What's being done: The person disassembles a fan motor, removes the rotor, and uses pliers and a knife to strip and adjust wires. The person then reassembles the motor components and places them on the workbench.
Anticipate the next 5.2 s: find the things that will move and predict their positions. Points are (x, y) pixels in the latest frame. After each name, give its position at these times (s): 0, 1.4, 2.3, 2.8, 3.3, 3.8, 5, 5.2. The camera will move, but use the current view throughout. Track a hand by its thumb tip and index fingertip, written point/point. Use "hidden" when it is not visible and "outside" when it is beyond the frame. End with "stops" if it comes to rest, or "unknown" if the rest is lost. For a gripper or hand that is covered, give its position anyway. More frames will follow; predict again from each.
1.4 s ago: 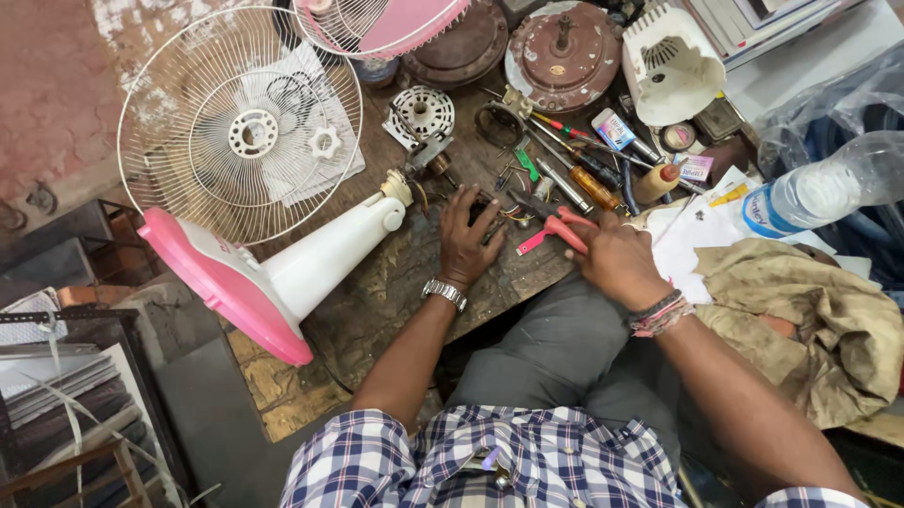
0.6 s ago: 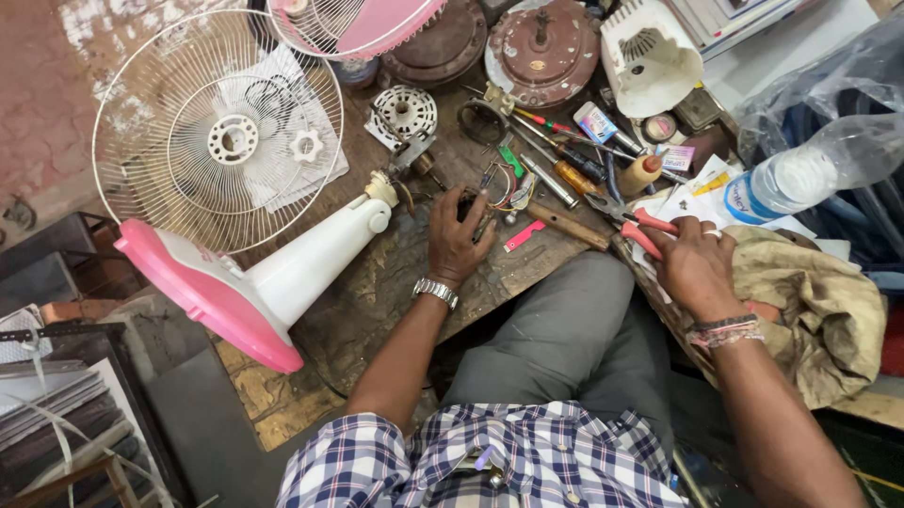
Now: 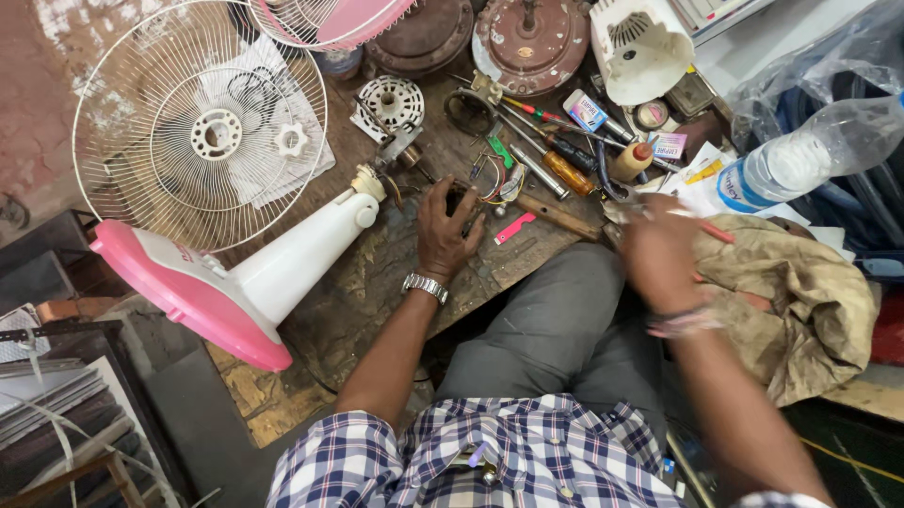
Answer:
red-handled pliers: (664, 222) (642, 219) stops
small pink knife: (514, 227) (478, 193) (478, 191) (488, 199) (499, 207) (510, 215) hidden hidden
left hand: (481, 218)/(474, 188) (477, 219)/(457, 197) (479, 221)/(455, 195) (476, 222)/(454, 194) (478, 222)/(455, 194) (476, 219)/(469, 187) (479, 222)/(459, 207) (478, 223)/(459, 205)
right hand: (624, 227)/(622, 214) (485, 203)/(476, 183) (489, 204)/(480, 182) (487, 207)/(474, 187) (496, 214)/(484, 192) (518, 227)/(516, 207) (490, 205)/(474, 187) (490, 206)/(475, 185)

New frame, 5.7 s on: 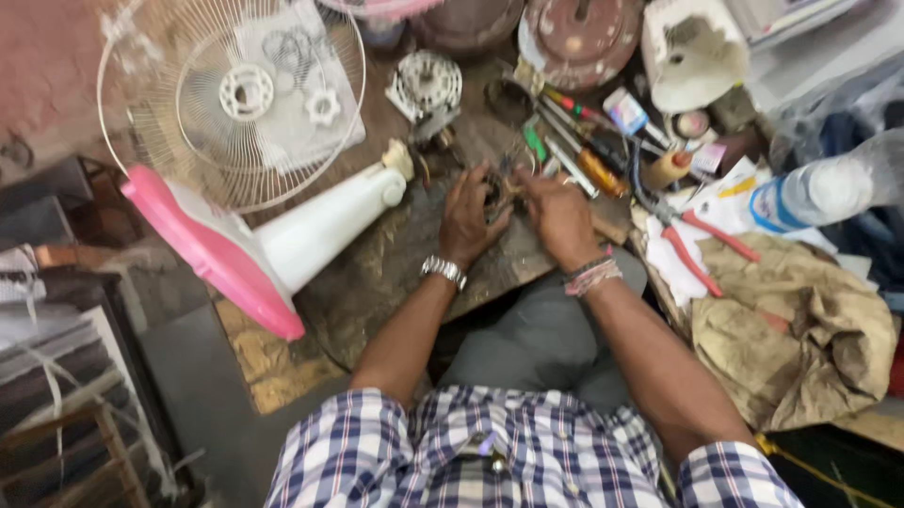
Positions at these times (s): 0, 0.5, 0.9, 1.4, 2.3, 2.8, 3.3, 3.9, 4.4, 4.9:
small pink knife: hidden hidden (513, 184) hidden hidden hidden hidden (515, 194) (523, 241) (525, 239)
left hand: (506, 213)/(488, 193) (505, 212)/(488, 192) (504, 211)/(487, 192) (504, 212)/(488, 191) (506, 212)/(488, 194) (506, 214)/(490, 195) (508, 213)/(490, 194) (509, 212)/(490, 191) (507, 190)/(490, 185) (495, 183)/(485, 185)
right hand: (529, 201)/(517, 175) (519, 198)/(509, 173) (521, 193)/(515, 172) (519, 195)/(509, 169) (520, 197)/(507, 176) (522, 206)/(512, 180) (522, 201)/(512, 178) (522, 199)/(516, 179) (526, 241)/(532, 235) (518, 206)/(522, 197)

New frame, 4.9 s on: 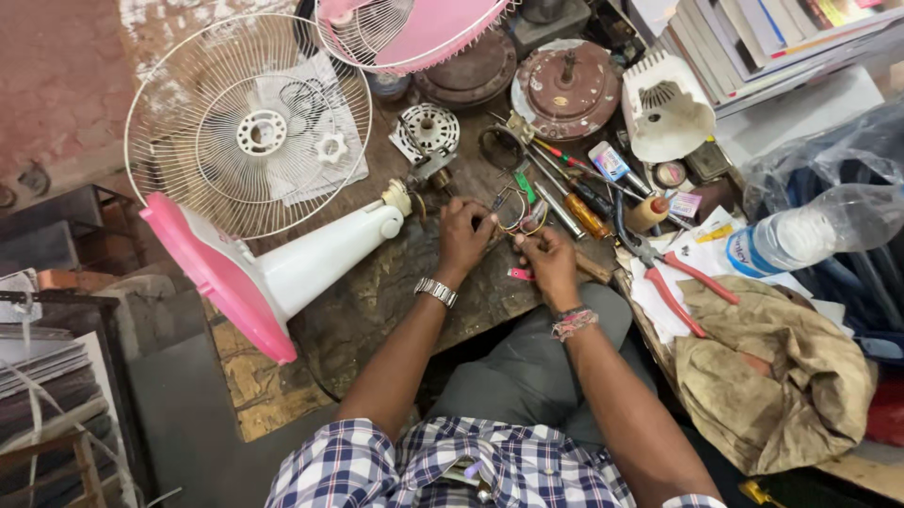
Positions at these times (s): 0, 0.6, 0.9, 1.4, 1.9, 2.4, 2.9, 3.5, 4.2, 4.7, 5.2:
left hand: (493, 217)/(484, 218) (488, 219)/(480, 215) (487, 222)/(478, 198) (502, 240)/(488, 198) (504, 243)/(492, 199) (504, 223)/(491, 198) (492, 213)/(495, 198) (496, 209)/(495, 204) (488, 229)/(497, 219) (501, 215)/(492, 212) (501, 198)/(493, 190)
right hand: (515, 239)/(519, 231) (502, 234)/(514, 224) (502, 229)/(513, 216) (505, 222)/(509, 214) (509, 230)/(516, 220) (511, 239)/(519, 233) (513, 237)/(517, 228) stops

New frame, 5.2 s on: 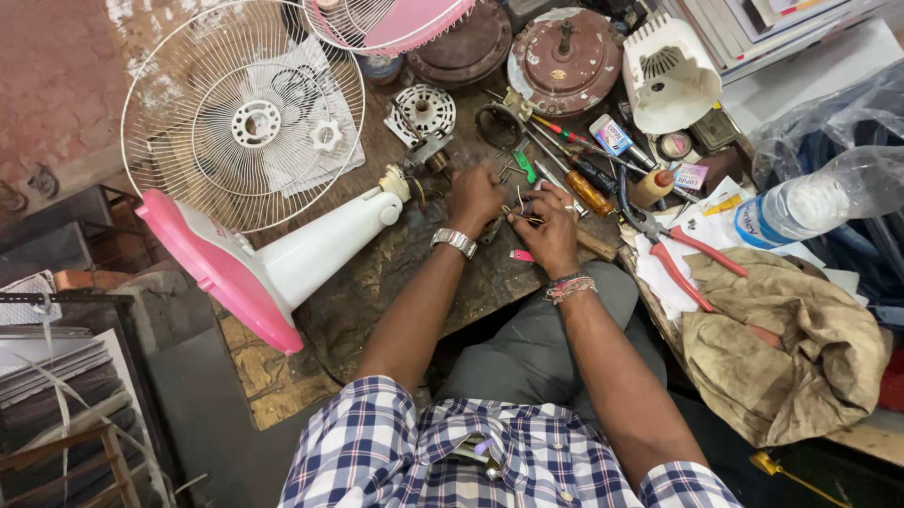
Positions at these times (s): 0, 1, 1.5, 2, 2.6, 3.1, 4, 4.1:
left hand: (499, 185)/(491, 178) (484, 207)/(481, 206) (487, 212)/(484, 211) (491, 210)/(489, 207) (490, 207)/(488, 205) (493, 212)/(483, 204) (508, 227)/(486, 192) (508, 227)/(487, 195)

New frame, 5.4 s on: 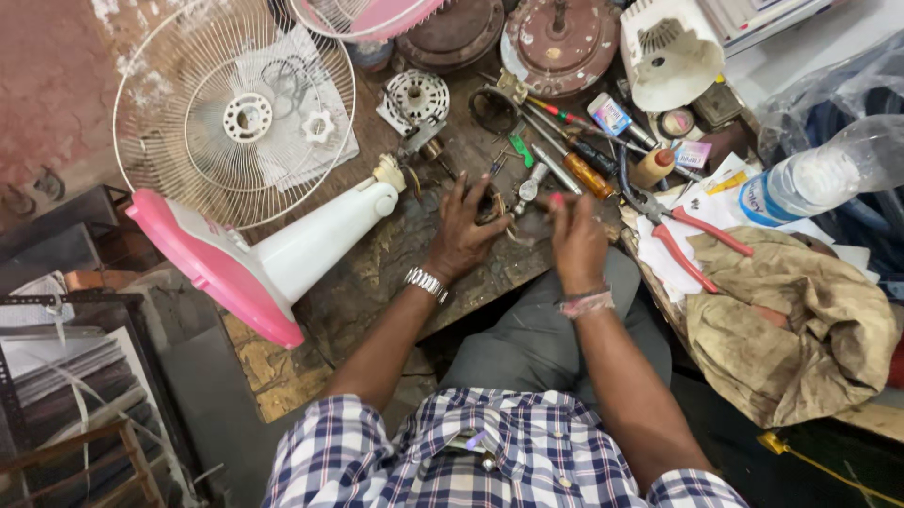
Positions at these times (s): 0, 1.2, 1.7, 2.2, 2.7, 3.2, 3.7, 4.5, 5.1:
small pink knife: (557, 202) (525, 193) (524, 196) (510, 203) (507, 212) (508, 208) hidden hidden (511, 235)
right hand: (548, 205)/(558, 204) (531, 197)/(522, 187) (525, 201)/(522, 188) (512, 207)/(514, 191) (511, 216)/(510, 199) (513, 212)/(514, 197) (527, 216)/(531, 208) (507, 212)/(513, 203) (507, 208)/(508, 201)

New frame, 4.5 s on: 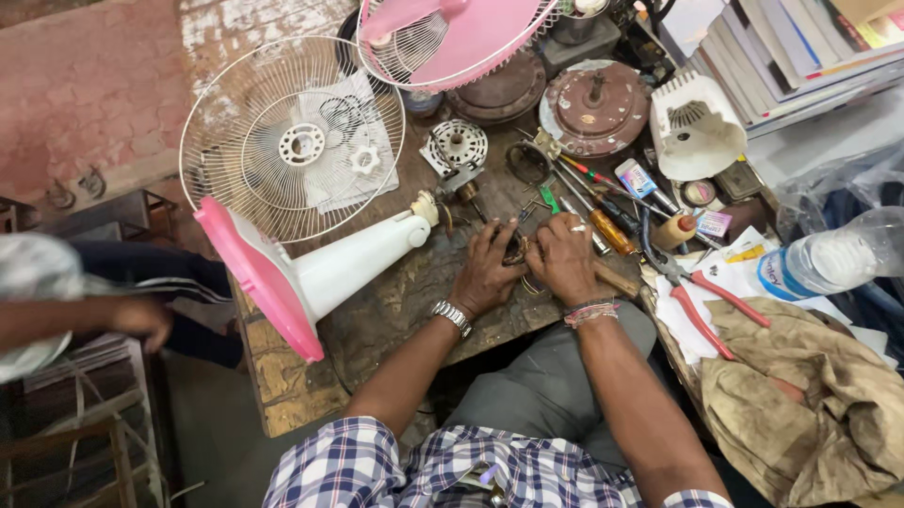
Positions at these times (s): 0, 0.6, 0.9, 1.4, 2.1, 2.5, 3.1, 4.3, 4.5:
left hand: (517, 277)/(528, 266) (514, 274)/(527, 262) (512, 273)/(521, 252) (510, 241)/(507, 233) (514, 240)/(513, 233) (512, 238)/(512, 230) (512, 239)/(511, 234) stops

